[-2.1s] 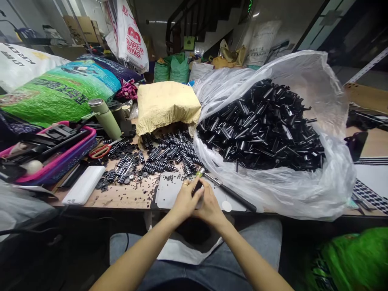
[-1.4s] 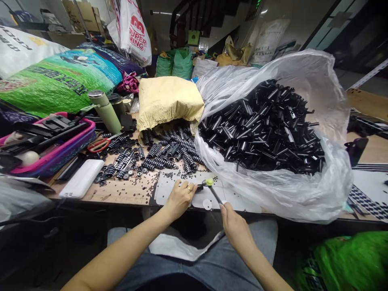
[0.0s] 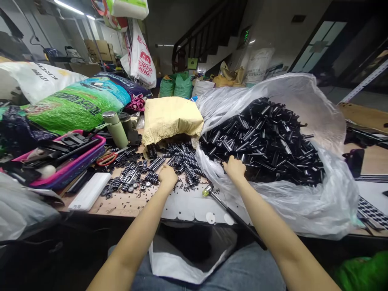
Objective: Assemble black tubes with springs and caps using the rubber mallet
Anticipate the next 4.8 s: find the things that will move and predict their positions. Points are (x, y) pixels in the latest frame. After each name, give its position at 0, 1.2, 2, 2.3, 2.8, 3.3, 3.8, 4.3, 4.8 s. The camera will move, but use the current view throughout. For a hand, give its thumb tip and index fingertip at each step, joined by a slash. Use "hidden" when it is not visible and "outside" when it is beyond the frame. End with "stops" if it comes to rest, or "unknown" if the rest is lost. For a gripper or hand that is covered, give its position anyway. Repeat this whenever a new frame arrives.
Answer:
black plastic tube: hidden (205, 196) (196, 203) (195, 204) (197, 201) (199, 202) (195, 204) (205, 215) hidden
black ribbed spring strip: hidden (190, 195) (192, 203) (192, 204) (196, 201) hidden hidden hidden hidden
left hand: (172, 174)/(164, 166) (191, 184)/(197, 183) (196, 184)/(200, 186) (197, 184)/(201, 189) (199, 194)/(202, 189) (192, 206)/(202, 200) (215, 231)/(208, 201) (198, 216)/(208, 208) (193, 207)/(192, 195)
right hand: (226, 158)/(228, 159) (197, 206)/(205, 180) (192, 218)/(195, 184) (190, 224)/(198, 184) (193, 217)/(197, 187) (230, 210)/(233, 216) (228, 214)/(224, 224) (231, 209)/(233, 218) (189, 175)/(194, 179)

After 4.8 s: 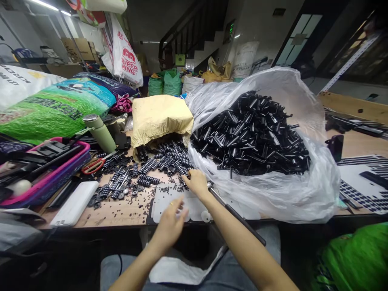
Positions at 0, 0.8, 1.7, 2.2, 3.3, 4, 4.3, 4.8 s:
mallet with yellow-green head and black handle: (232, 211) (232, 211) (232, 211) (232, 211) (195, 225) (223, 205) (226, 208) (226, 208)
black plastic tube: hidden (208, 186) (188, 207) (189, 205) (184, 204) hidden hidden hidden
black ribbed spring strip: (184, 181) (178, 205) (178, 204) (186, 206) hidden hidden hidden hidden
black ribbed spring strip: hidden hidden hidden hidden hidden hidden (164, 170) (180, 187)
left hand: (186, 208)/(185, 195) (187, 188)/(190, 193) (181, 186)/(187, 187) (189, 190)/(194, 191) (205, 218)/(201, 197) (153, 179)/(159, 178) (164, 174)/(166, 171) (190, 177)/(187, 181)
right hand: (182, 175)/(187, 178) (212, 189)/(205, 185) (185, 227)/(189, 185) (188, 220)/(190, 186) (195, 220)/(195, 224) (217, 201)/(221, 204) (225, 164)/(227, 166) (199, 186)/(201, 181)

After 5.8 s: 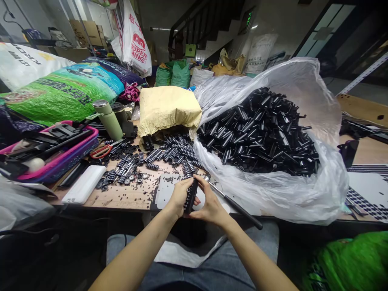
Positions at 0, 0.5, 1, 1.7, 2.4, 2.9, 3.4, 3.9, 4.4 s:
mallet with yellow-green head and black handle: (231, 200) (231, 200) (219, 205) (220, 195) (230, 203) stops
black plastic tube: (193, 196) (197, 191) (192, 191) (199, 217) hidden hidden hidden hidden hidden
black ribbed spring strip: hidden hidden hidden hidden (160, 180) (165, 186) (152, 184) (140, 187) (149, 186)
small black cap: hidden hidden hidden hidden hidden (170, 178) (155, 181) (148, 176) (154, 179)
left hand: (195, 179)/(197, 183) (194, 196)/(198, 185) (191, 197)/(196, 189) (200, 199)/(201, 190) (166, 179)/(171, 177) (169, 185)/(172, 179) (154, 184)/(155, 174) (143, 185)/(146, 179) (153, 186)/(155, 179)
right hand: (188, 215)/(197, 177) (199, 201)/(203, 183) (221, 206)/(222, 215) (217, 197)/(220, 203) (174, 165)/(172, 168) (171, 181)/(171, 176) (161, 184)/(154, 176) (147, 172)/(149, 178) (153, 177)/(154, 181)

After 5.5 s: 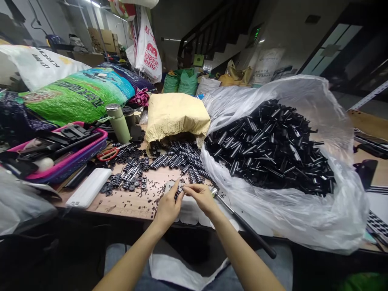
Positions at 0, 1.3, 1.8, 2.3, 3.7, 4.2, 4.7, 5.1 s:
mallet with yellow-green head and black handle: (240, 220) (240, 220) (240, 220) (240, 220) (240, 217) (231, 215) (231, 216) (243, 227)
black ribbed spring strip: (178, 192) (195, 196) (197, 195) (195, 187) hidden hidden hidden hidden
small black cap: (182, 188) (201, 190) hidden hidden hidden hidden hidden hidden
black plastic tube: hidden hidden hidden (205, 190) (198, 202) (193, 204) (208, 222) hidden
left hand: (182, 192)/(183, 181) (200, 198)/(201, 187) (200, 198)/(200, 189) (207, 186)/(200, 189) (194, 207)/(203, 201) (211, 222)/(207, 200) (207, 211)/(208, 202) (194, 177)/(194, 173)
right hand: (185, 187)/(183, 188) (204, 187)/(203, 190) (229, 163)/(230, 161) (204, 207)/(206, 188) (232, 213)/(235, 214) (228, 216)/(226, 226) (228, 216)/(230, 224) (237, 184)/(236, 184)

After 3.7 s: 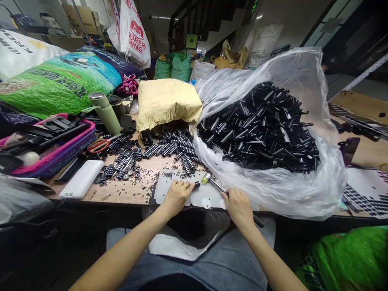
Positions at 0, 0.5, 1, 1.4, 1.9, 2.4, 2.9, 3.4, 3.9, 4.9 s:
mallet with yellow-green head and black handle: (230, 196) (219, 195) (221, 196) (231, 204) (231, 204) (231, 204) (231, 204) (231, 204) (231, 204) (229, 199)
black plastic tube: (191, 186) (186, 188) (201, 203) hidden hidden hidden hidden hidden hidden hidden
black plastic tube: hidden hidden hidden hidden (220, 153) (198, 177) (198, 199) (197, 201) (191, 195) (191, 189)
black ribbed spring strip: hidden hidden hidden hidden (181, 168) (191, 181) (186, 184) (185, 173) (185, 194) hidden
left hand: (187, 190)/(196, 184) (203, 203)/(199, 184) (199, 193)/(201, 185) (188, 163)/(187, 160) (189, 167)/(186, 164) (196, 183)/(196, 182) (181, 190)/(183, 179) (190, 172)/(190, 166) (188, 174)/(193, 178) (188, 191)/(195, 185)
right hand: (223, 193)/(226, 195) (217, 196)/(215, 204) (219, 196)/(221, 203) (228, 167)/(227, 167) (223, 150)/(224, 154) (203, 170)/(194, 178) (192, 215)/(198, 183) (194, 219)/(198, 184) (187, 217)/(194, 174) (224, 196)/(226, 199)

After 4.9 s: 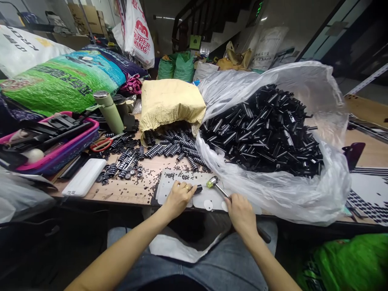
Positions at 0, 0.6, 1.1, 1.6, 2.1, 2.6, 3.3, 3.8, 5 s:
mallet with yellow-green head and black handle: (232, 202) (214, 205) (223, 194) (222, 196) (224, 201) (224, 201) (224, 201) (224, 201) (226, 197)
black plastic tube: (193, 190) (186, 189) (195, 210) hidden hidden hidden hidden hidden hidden
black ribbed spring strip: hidden hidden hidden (174, 163) (179, 173) (174, 183) (183, 189) (185, 196) hidden
black plastic tube: hidden hidden hidden hidden hidden (192, 181) (201, 188) (189, 196) (188, 189)
left hand: (190, 193)/(198, 186) (205, 206)/(201, 185) (188, 172)/(187, 169) (172, 168)/(174, 161) (187, 174)/(188, 169) (185, 167)/(182, 173) (185, 175)/(190, 172) (191, 178)/(194, 178) (184, 193)/(192, 187)
right hand: (226, 198)/(228, 201) (207, 200)/(203, 201) (219, 193)/(221, 199) (215, 182)/(215, 180) (214, 141)/(209, 142) (198, 183)/(190, 182) (194, 204)/(207, 168) (185, 216)/(191, 175) (223, 197)/(223, 201)

